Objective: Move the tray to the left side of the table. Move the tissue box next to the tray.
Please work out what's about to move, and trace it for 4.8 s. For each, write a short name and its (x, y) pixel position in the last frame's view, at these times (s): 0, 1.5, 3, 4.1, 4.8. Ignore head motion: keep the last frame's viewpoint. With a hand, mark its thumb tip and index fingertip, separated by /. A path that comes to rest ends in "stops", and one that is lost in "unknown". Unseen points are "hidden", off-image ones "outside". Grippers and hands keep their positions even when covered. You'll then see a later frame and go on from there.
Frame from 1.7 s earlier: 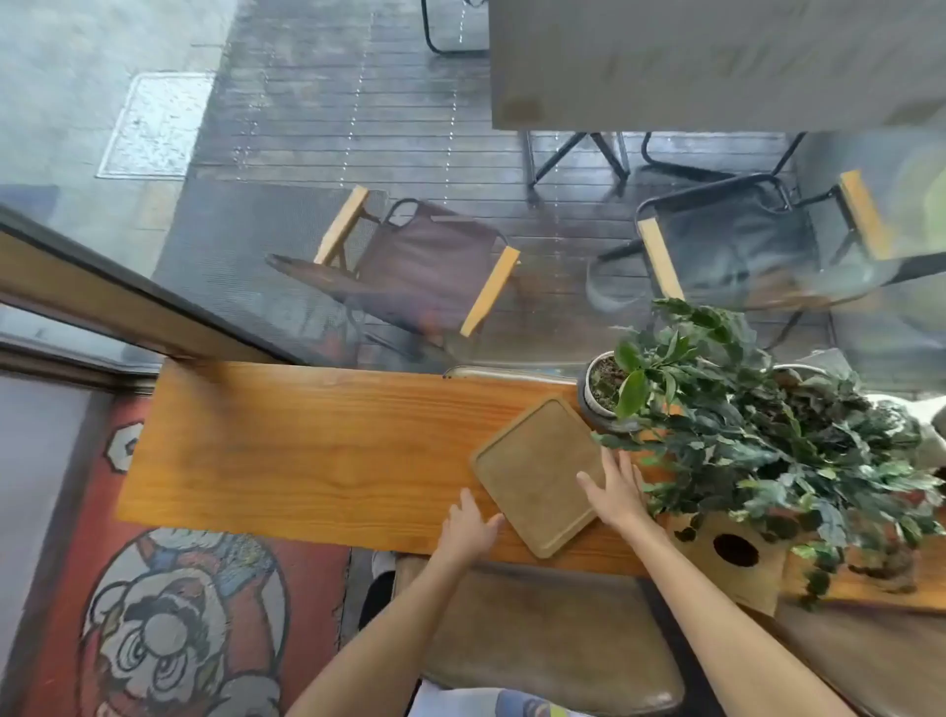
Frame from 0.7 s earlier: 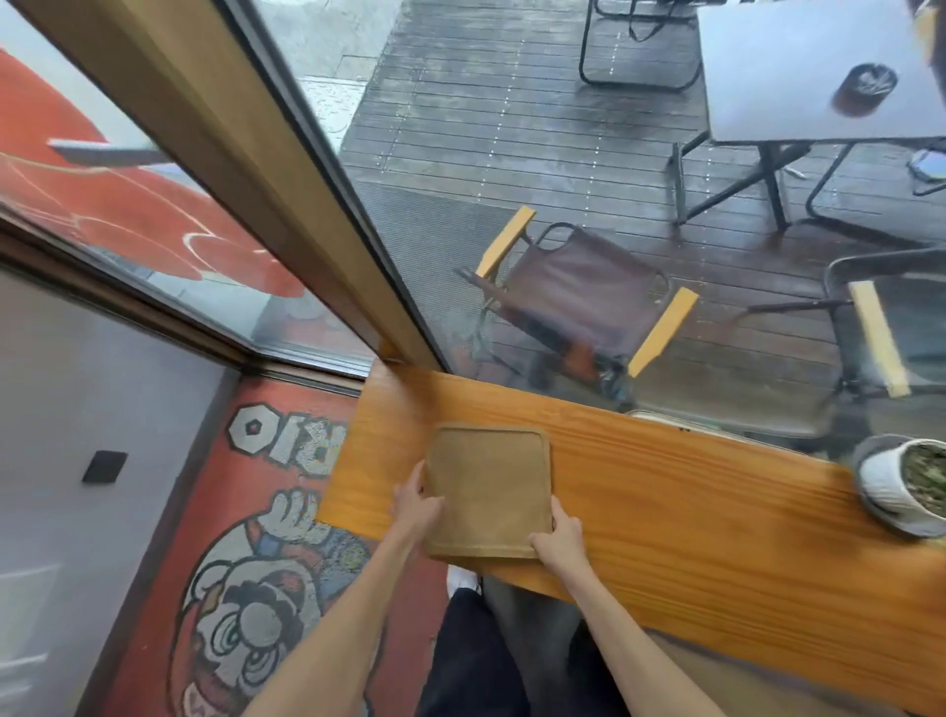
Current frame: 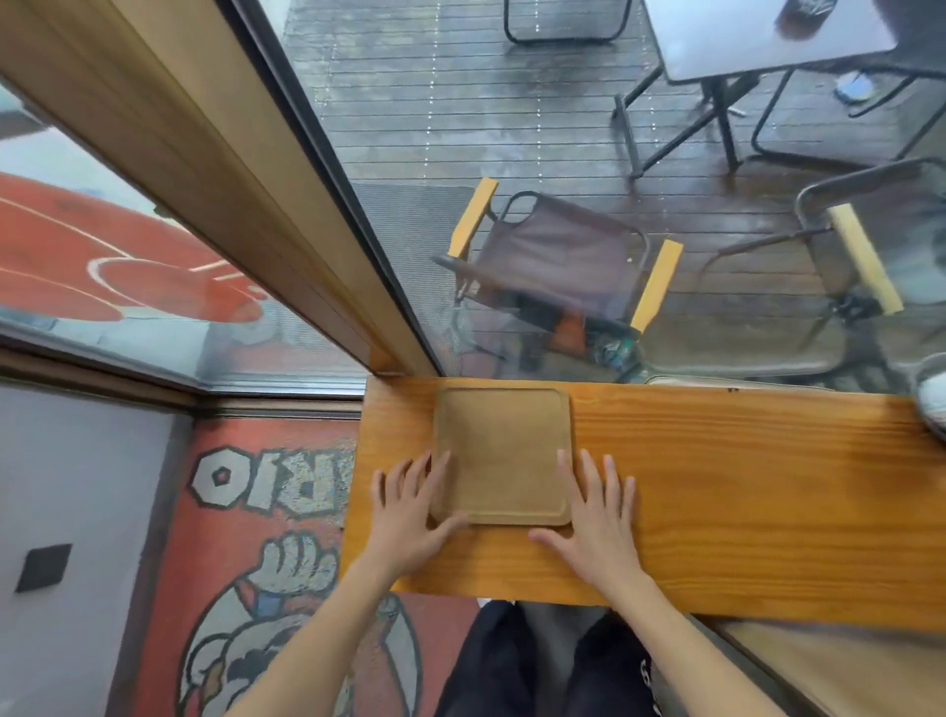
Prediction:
left hand: (467, 510)/(444, 453) (450, 525)/(445, 470) (450, 520)/(447, 470) (606, 581)/(591, 535) outside
right hand: (530, 531)/(568, 454) (547, 529)/(555, 473) (550, 525)/(558, 471) (753, 555)/(723, 542) outside

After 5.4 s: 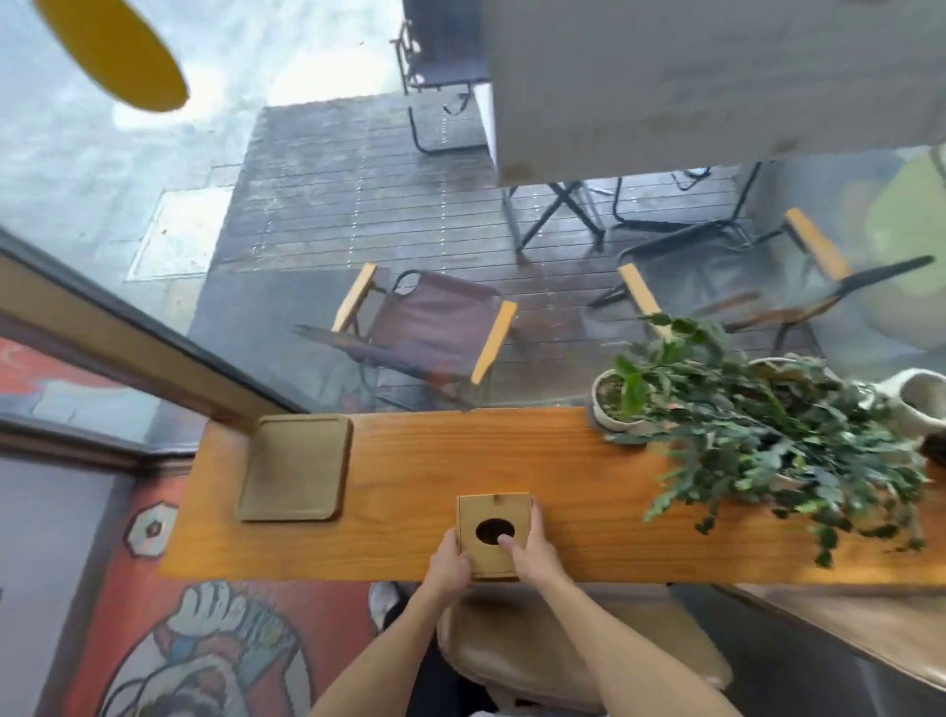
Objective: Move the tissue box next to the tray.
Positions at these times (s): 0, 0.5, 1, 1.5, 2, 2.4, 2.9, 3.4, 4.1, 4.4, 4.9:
wooden tissue box with oval hole: (495, 535) (353, 510) (167, 479) (139, 441) (163, 438) (172, 439) (176, 440) stops
left hand: (468, 556)/(469, 535) (357, 523)/(366, 503) (181, 508)/(197, 481) (141, 471)/(147, 452) (166, 438)/(174, 432) (176, 434)/(192, 429) (179, 441)/(188, 431) (175, 438)/(187, 434) (170, 427)/(187, 425) stops
right hand: (501, 536)/(538, 499) (378, 513)/(433, 485) (188, 495)/(234, 451) (171, 457)/(212, 422) (256, 445)/(277, 437) (319, 464)/(346, 446) (324, 481)/(346, 444) stops

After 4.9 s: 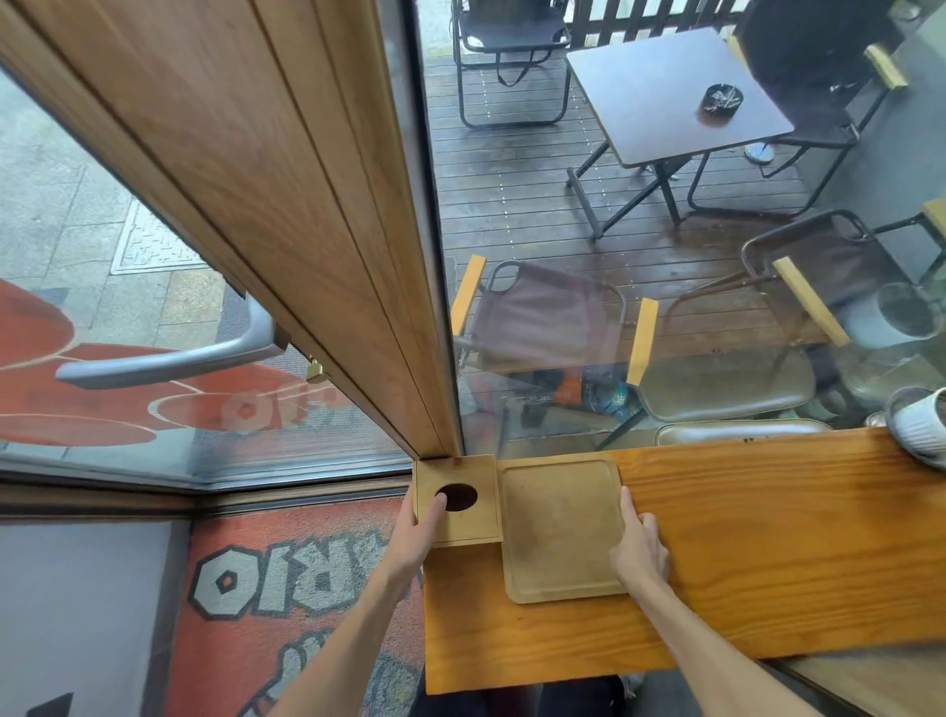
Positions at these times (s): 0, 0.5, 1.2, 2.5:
left hand: (448, 492)/(442, 482) (447, 490)/(436, 479) (452, 533)/(418, 483) (432, 560)/(433, 517)
right hand: (626, 548)/(633, 488) (626, 546)/(633, 487) (574, 545)/(593, 482) (487, 569)/(488, 521)

